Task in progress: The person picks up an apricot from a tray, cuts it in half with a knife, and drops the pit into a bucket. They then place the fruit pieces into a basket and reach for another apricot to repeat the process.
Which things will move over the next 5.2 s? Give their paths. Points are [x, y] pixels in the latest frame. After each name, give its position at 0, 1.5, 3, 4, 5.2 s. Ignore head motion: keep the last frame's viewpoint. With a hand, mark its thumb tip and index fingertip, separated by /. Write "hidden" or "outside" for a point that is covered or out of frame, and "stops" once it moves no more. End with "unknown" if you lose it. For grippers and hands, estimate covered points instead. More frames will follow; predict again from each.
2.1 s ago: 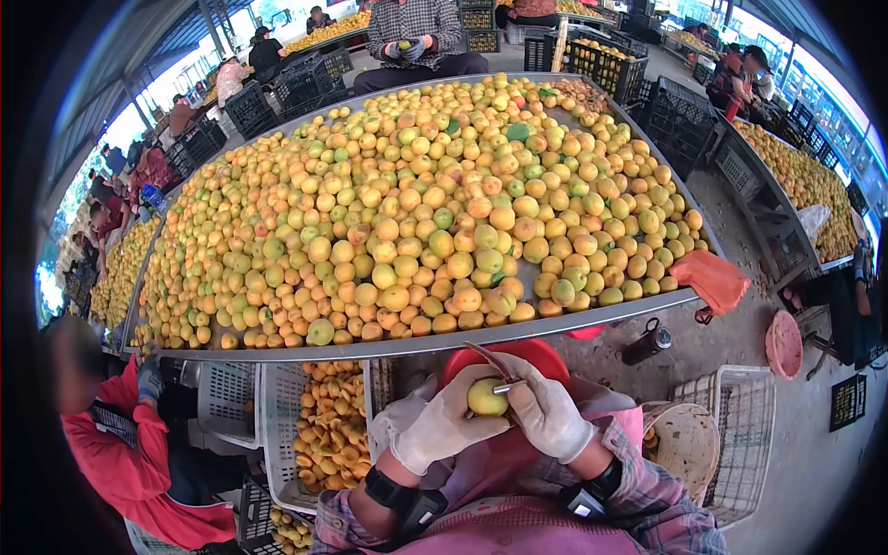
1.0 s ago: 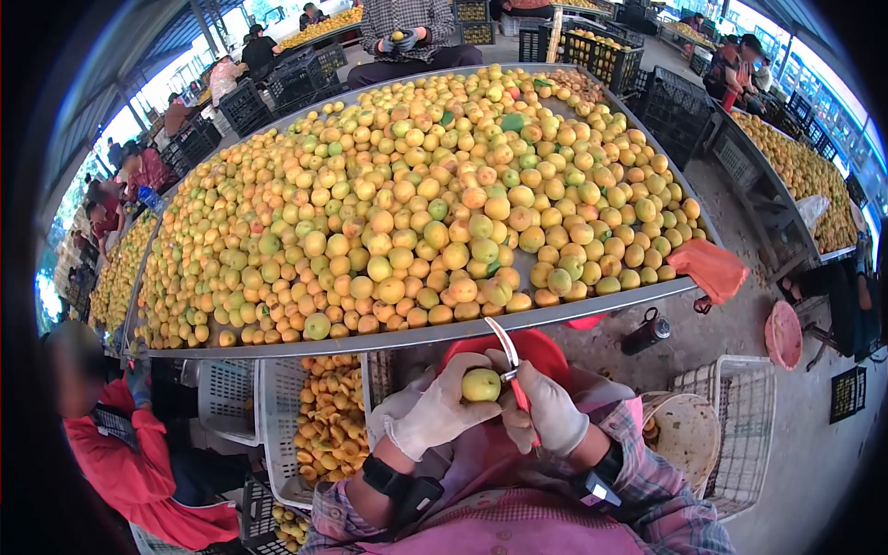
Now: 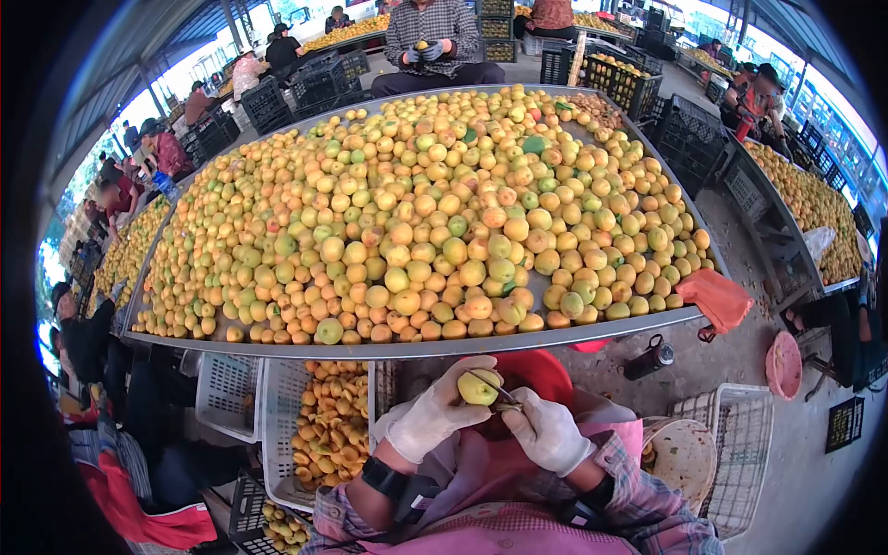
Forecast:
yellow-green apricot: [477, 387] [495, 383] [476, 375] [493, 421] [487, 393]
left hand: [490, 416]/[493, 365] [513, 401]/[495, 358] [505, 387]/[477, 360] [514, 430]/[495, 406] [501, 413]/[493, 378]
right hand: [504, 416]/[510, 397] [510, 410]/[519, 392] [494, 406]/[504, 387] [504, 454]/[479, 400] [493, 420]/[500, 362]

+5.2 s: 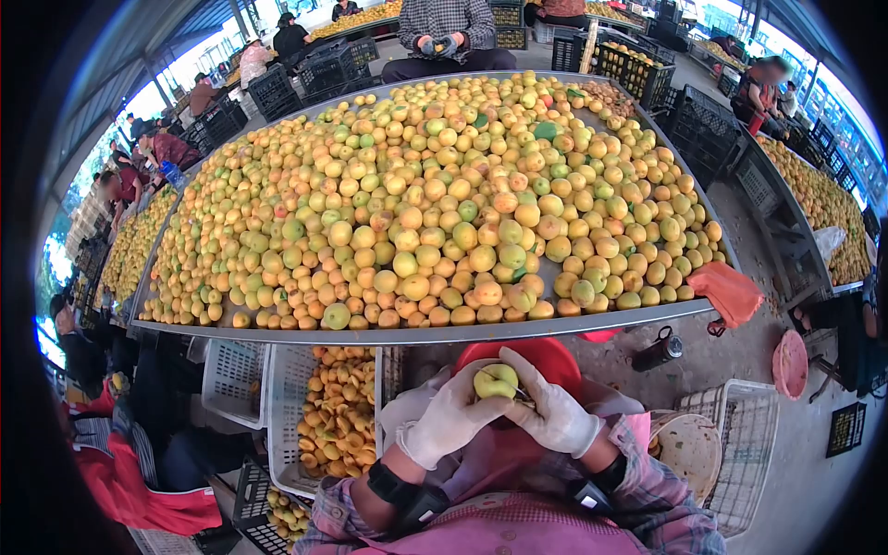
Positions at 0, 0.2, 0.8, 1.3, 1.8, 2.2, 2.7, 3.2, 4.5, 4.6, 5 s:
red-handled curved knife: [526, 398] [522, 396] [515, 399] [583, 362] [622, 347] [608, 364] [571, 348] [606, 342] [545, 364] [549, 365] [528, 360]
yellow-green apricot: [495, 382] [492, 381] [482, 385] [480, 378] [498, 403] [497, 412] [505, 410] [510, 405] [468, 410] stops
left hand: [510, 402]/[502, 366] [505, 401]/[497, 360] [493, 398]/[497, 372] [467, 385]/[494, 354] [500, 415]/[522, 381] [489, 389]/[518, 390] [503, 403]/[509, 381] [511, 384]/[520, 385] [474, 409]/[474, 383] [472, 406]/[475, 387] [462, 413]/[462, 384]
right hand: [502, 409]/[509, 350] [497, 408]/[503, 350] [491, 412]/[499, 353] [564, 345]/[549, 356] [581, 326]/[574, 315] [544, 354]/[541, 350] [529, 328]/[520, 321] [572, 312]/[556, 305] [518, 343]/[500, 360] [519, 346]/[507, 369] [502, 329]/[490, 371]

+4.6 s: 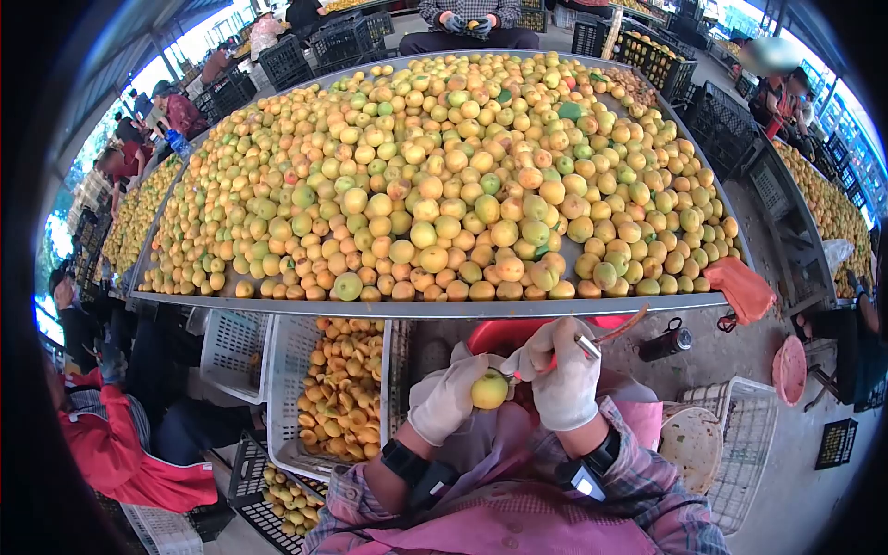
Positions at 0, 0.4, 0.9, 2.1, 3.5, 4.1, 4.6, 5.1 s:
red-handled curved knife: [584, 345] [569, 338] [534, 344] [492, 407] [533, 332] [495, 409] [502, 398] [525, 353]
yellow-green apricot: [488, 390] [482, 390] [484, 398] hidden [474, 382] hidden hidden [480, 368]
left hand: [495, 386]/[499, 366] [481, 393]/[483, 363] [478, 397]/[488, 368] [491, 395]/[493, 370] [481, 388]/[477, 346] [489, 395]/[490, 375] [490, 391]/[490, 365] [499, 393]/[487, 342]
right hand: [555, 324]/[541, 348] [544, 303]/[527, 348] [484, 332]/[487, 352] [450, 392]/[456, 387] [497, 307]/[499, 347] [457, 381]/[464, 388] [473, 380]/[480, 382] [503, 347]/[487, 349]

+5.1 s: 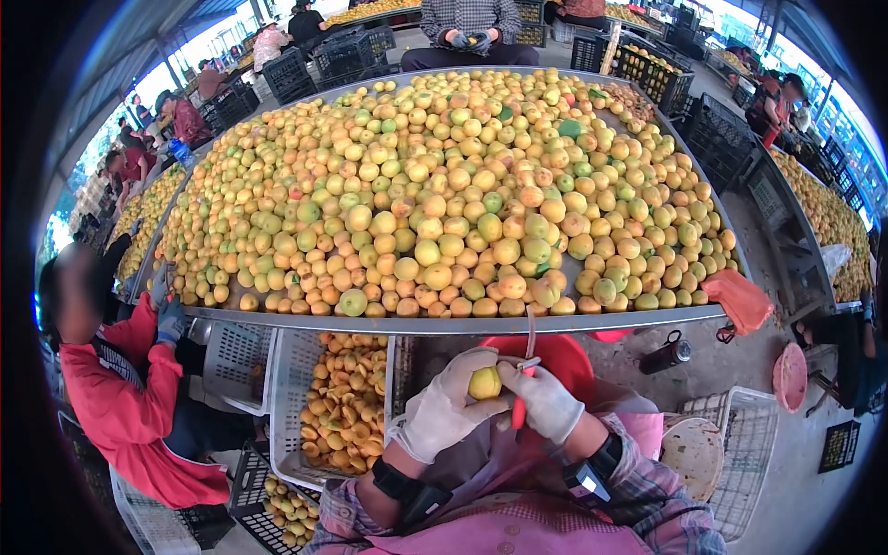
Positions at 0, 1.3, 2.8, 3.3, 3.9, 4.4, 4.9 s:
red-handled curved knife: [527, 368] [578, 349] [512, 342] [463, 428] [521, 329] [502, 320] [498, 383]
yellow-green apricot: [484, 383] [480, 382] [475, 401] [471, 399] [465, 398] [464, 390] [467, 408]
left hand: [503, 406]/[492, 358] [494, 395]/[495, 371] [487, 402]/[490, 385] [486, 417]/[483, 401] [478, 404]/[476, 380] [468, 384]/[469, 364] [476, 406]/[473, 375]
right hand: [506, 362]/[490, 364] [547, 327]/[545, 351] [471, 340]/[478, 357] [430, 420]/[452, 419] [486, 318]/[487, 337] [462, 310]/[471, 334] [457, 364]/[464, 381]

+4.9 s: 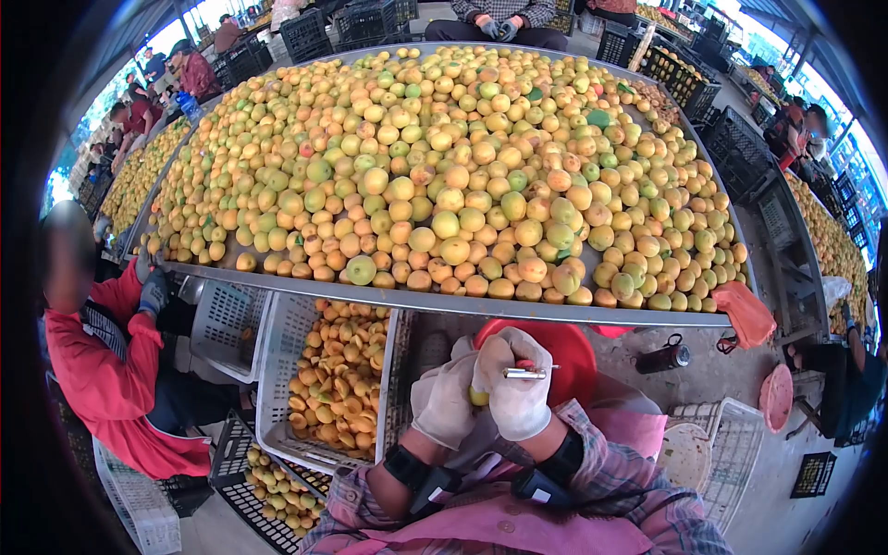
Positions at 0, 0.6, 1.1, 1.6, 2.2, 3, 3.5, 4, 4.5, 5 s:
red-handled curved knife: [526, 372] [485, 412] [537, 357] [527, 366] [518, 356] [524, 370] [516, 384] [518, 352] [538, 339] [412, 322]
yellow-green apricot: [480, 394] [479, 384] [478, 374] [497, 380] [484, 364] [493, 368] [490, 378] [471, 384] [428, 369] [386, 387]
cut apricot half: hidden hidden hidden hidden hidden hidden hidden [492, 361] [515, 329] hidden
left hand: [490, 392]/[490, 360] [487, 397]/[486, 374] [501, 390]/[484, 350] [517, 398]/[510, 352] [495, 357]/[494, 347] [501, 376]/[495, 352] [503, 381]/[498, 365] [469, 370]/[478, 367] [426, 363]/[436, 344] [395, 396]/[400, 372]
right hand: [483, 349]/[489, 367] [453, 381]/[459, 387] [519, 343]/[496, 348] [509, 360]/[490, 372] [504, 349]/[488, 365] [496, 370]/[493, 362] [496, 386]/[501, 354] [499, 352]/[491, 343] [523, 316]/[514, 310] [376, 319]/[366, 307]

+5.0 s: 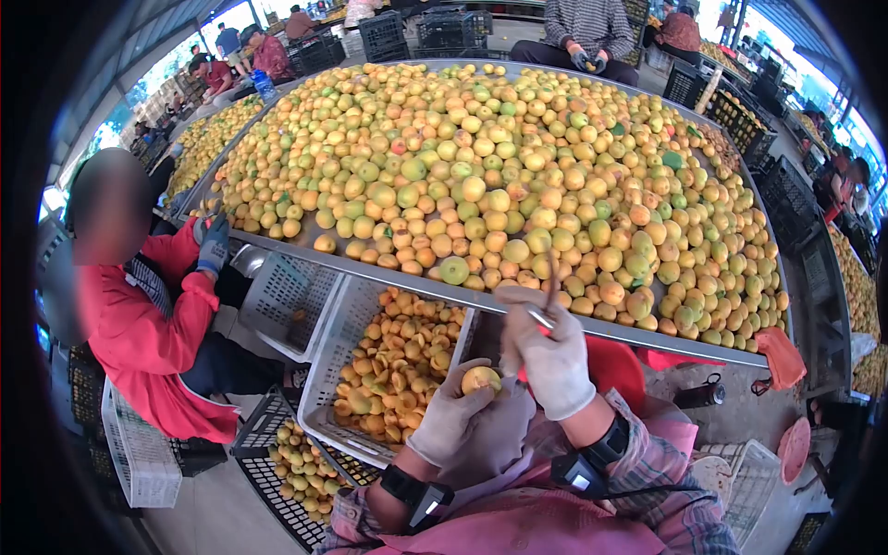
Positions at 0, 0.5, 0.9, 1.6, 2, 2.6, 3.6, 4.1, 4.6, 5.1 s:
red-handled curved knife: [542, 319] [691, 373] [744, 376] [739, 358] [708, 370] [739, 363] [620, 358] [636, 358] [684, 338] [652, 353]
yellow-green apricot: [480, 382] [591, 379] [641, 386] [660, 404] [640, 413] [646, 397] [596, 372] [569, 359] [577, 373] [577, 364]
left hand: [490, 390]/[494, 369] [609, 395]/[608, 373] [658, 404]/[657, 382] [668, 381]/[667, 389] [641, 418]/[653, 397] [655, 366]/[658, 390] [607, 368]/[601, 364] [582, 368]/[583, 345] [595, 386]/[594, 368] [600, 381]/[595, 366]
right hand: [513, 312]/[497, 301] [656, 350]/[662, 366] [731, 357]/[718, 374] [727, 340]/[711, 356] [682, 362]/[680, 374] [724, 346]/[708, 371] [599, 372]/[600, 356] [622, 361]/[618, 356] [651, 323]/[652, 344] [621, 332]/[615, 351]

